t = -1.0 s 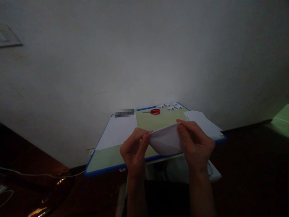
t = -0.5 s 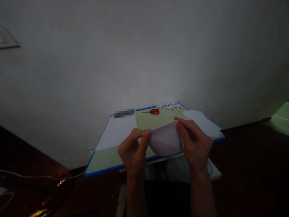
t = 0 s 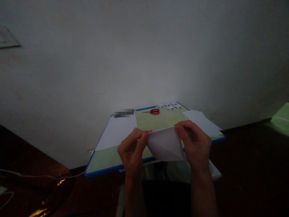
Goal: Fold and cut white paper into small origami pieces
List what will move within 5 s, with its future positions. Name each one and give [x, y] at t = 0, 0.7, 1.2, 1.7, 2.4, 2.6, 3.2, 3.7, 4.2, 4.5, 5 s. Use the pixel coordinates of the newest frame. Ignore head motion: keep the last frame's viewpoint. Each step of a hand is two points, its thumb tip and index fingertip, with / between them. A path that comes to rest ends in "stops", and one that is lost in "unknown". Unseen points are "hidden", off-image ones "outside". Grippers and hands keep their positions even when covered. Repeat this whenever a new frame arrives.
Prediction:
folded white paper: [166, 144] [167, 141] [165, 143] [171, 153] [171, 144] [172, 144] [176, 143] [178, 140] [170, 141] [167, 149] [169, 161]
left hand: [146, 134]/[151, 134] [150, 133]/[152, 134] [153, 132]/[154, 138] [165, 140]/[165, 141] [164, 141]/[163, 144] [163, 139]/[164, 144] [163, 135]/[163, 142] [162, 138]/[163, 143] [154, 135]/[155, 140] [162, 143]/[163, 147] [164, 148]/[164, 153]
right hand: [177, 126]/[176, 128] [179, 125]/[178, 128] [176, 128]/[176, 121] [171, 136]/[168, 136] [177, 131]/[173, 127] [177, 130]/[174, 127] [183, 127]/[181, 125] [186, 126]/[186, 124] [180, 131]/[181, 122] [171, 141]/[168, 136] [168, 145]/[168, 148]

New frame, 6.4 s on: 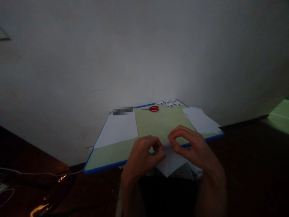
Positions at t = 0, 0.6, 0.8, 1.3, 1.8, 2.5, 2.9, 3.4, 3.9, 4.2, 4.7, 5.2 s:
folded white paper: [171, 160] [169, 153] [180, 147] [168, 145] [155, 129] [166, 128] [164, 124] [159, 135] [164, 142] [167, 139] [159, 125] [155, 122]
left hand: [159, 150]/[160, 155] [148, 149]/[153, 154] [138, 143]/[142, 146] [161, 138]/[162, 138] [146, 125]/[143, 117] [151, 127]/[152, 127] [152, 126]/[153, 125] [147, 124]/[153, 122] [157, 137]/[158, 125] [157, 137]/[157, 128] [151, 130]/[151, 127] [149, 129]/[144, 118]
right hand: [171, 141]/[172, 144] [180, 135]/[180, 139] [192, 130]/[191, 133] [175, 131]/[173, 130] [170, 134]/[167, 120] [177, 124]/[177, 124] [176, 122]/[174, 121] [165, 134]/[163, 133] [169, 130]/[166, 129] [173, 128]/[170, 129] [167, 141]/[163, 133] [168, 144]/[156, 142]

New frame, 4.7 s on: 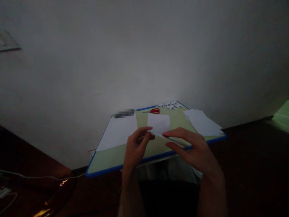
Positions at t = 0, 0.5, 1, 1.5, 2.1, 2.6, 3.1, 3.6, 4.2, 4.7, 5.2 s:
folded white paper: [160, 128] [156, 124] [160, 124] [155, 125] [156, 121] [156, 122] [158, 125] [156, 121] [153, 116] [154, 117] [156, 116]
left hand: [152, 133]/[152, 129] [150, 131]/[145, 121] [151, 133]/[149, 126] [147, 130]/[146, 122] [151, 133]/[145, 121] [153, 133]/[144, 119] [150, 134]/[144, 122] [149, 134]/[145, 125] [154, 133]/[147, 122] stops
right hand: [168, 143]/[164, 136] [169, 147]/[157, 145] [162, 141]/[161, 135] [164, 150]/[157, 149] [161, 142]/[161, 135] [161, 145]/[156, 136] [160, 151]/[157, 141] [162, 134]/[163, 134] [162, 128]/[167, 126] [164, 126]/[173, 121] [166, 125]/[173, 116]

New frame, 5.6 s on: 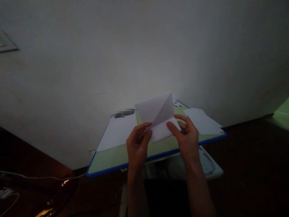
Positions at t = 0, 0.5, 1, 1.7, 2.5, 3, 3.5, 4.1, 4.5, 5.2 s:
folded white paper: [159, 116] [166, 131] [170, 154] [166, 138] [160, 138] [158, 144] [158, 148] [153, 140] [163, 129] [177, 137]
left hand: [152, 131]/[150, 125] [160, 147]/[150, 123] [153, 133]/[156, 123] [161, 135]/[161, 133] unknown
right hand: [167, 123]/[174, 116] [172, 124]/[174, 117] [170, 133]/[168, 123] [165, 132]/[167, 116] [167, 138]/[164, 122] [167, 139]/[163, 130] [166, 140]/[166, 131] [164, 136]/[163, 128] [167, 132]/[168, 116] [169, 124]/[171, 123]

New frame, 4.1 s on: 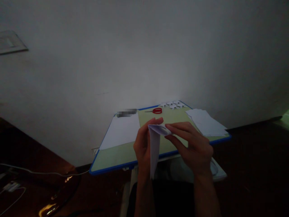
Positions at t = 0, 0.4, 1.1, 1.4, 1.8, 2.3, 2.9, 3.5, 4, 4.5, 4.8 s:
folded white paper: [156, 140] [166, 129] [180, 137] [178, 137] [168, 132] [168, 130] [160, 137] [170, 142] [170, 144] [172, 148] [172, 151]
left hand: [154, 133]/[154, 122] [159, 129]/[158, 121] [164, 132]/[168, 121] [164, 131]/[166, 119] [159, 131]/[160, 119] [161, 134]/[159, 120] [156, 132]/[157, 118] [157, 132]/[157, 125] [157, 135]/[160, 130] [158, 137]/[159, 134] [159, 139]/[160, 136]
right hand: [167, 136]/[166, 127] [170, 132]/[171, 116] [172, 124]/[174, 123] [175, 125]/[172, 113] [173, 131]/[172, 113] [168, 129]/[172, 119] [167, 137]/[167, 128] [170, 134]/[170, 126] [170, 136]/[171, 127] [170, 139]/[171, 131] [170, 141]/[171, 134]

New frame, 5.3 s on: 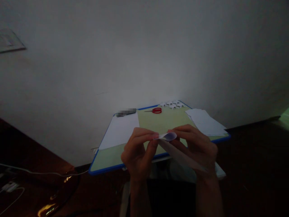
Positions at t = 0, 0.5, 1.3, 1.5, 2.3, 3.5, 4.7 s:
folded white paper: [173, 149] [171, 154] [176, 144] [175, 145] [171, 148] [173, 150] [171, 135]
left hand: [157, 138]/[159, 139] [155, 139]/[157, 140] [161, 143]/[163, 142] [162, 141]/[162, 141] [161, 140]/[161, 140] [167, 146]/[170, 145] [170, 144]/[164, 136]
right hand: [170, 142]/[169, 134] [180, 177]/[170, 138] [176, 146]/[178, 140] [177, 145]/[179, 134] [178, 146]/[175, 137] [178, 145]/[177, 138] [181, 135]/[188, 127]

